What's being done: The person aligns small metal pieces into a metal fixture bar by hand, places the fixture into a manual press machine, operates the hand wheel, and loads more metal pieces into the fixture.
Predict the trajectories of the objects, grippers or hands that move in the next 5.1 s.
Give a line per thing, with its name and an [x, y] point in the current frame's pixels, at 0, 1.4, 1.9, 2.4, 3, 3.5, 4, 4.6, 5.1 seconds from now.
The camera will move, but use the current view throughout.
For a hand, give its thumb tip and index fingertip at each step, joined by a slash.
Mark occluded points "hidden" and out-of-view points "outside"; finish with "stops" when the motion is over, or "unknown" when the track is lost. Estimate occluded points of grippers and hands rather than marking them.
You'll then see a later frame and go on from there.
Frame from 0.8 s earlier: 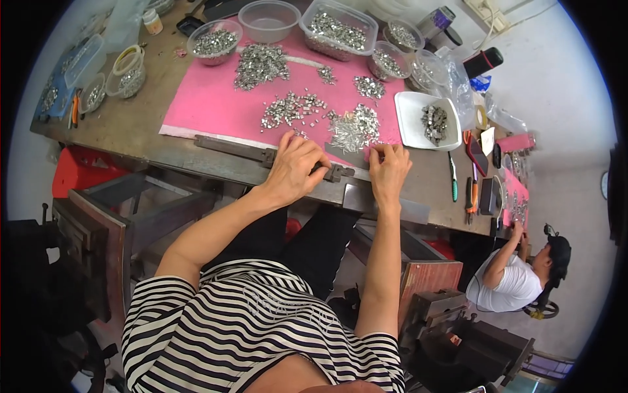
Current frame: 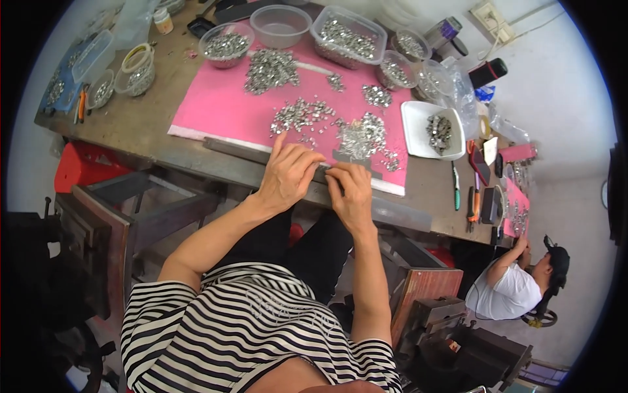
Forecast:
small silver metal piece: hidden [372, 167] [338, 175] [335, 173] hidden hidden hidden hidden hidden
left hand: [314, 165]/[320, 157] [319, 167]/[326, 161] [319, 167]/[325, 161] [319, 167]/[326, 160] [272, 143]/[271, 124] [308, 172]/[300, 139] [263, 134]/[262, 128] [272, 134]/[269, 131] [265, 132]/[263, 129]
right hand: [332, 176]/[334, 170] [377, 165]/[375, 162] [343, 178]/[346, 174] [343, 178]/[344, 173] [345, 176]/[346, 171] [348, 175]/[348, 172] [319, 148]/[317, 143] [308, 140]/[308, 135] [303, 139]/[303, 135]

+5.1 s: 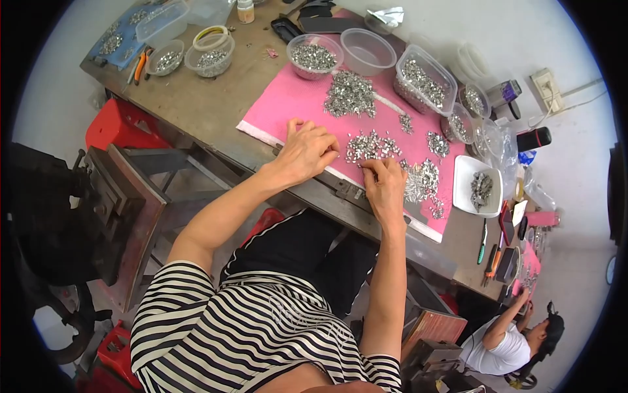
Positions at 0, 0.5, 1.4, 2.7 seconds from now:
small silver metal piece: [360, 165] [366, 191] [362, 192] hidden
right hand: [367, 169]/[367, 165] [369, 191]/[374, 191] [364, 200]/[367, 193] [366, 167]/[366, 163]

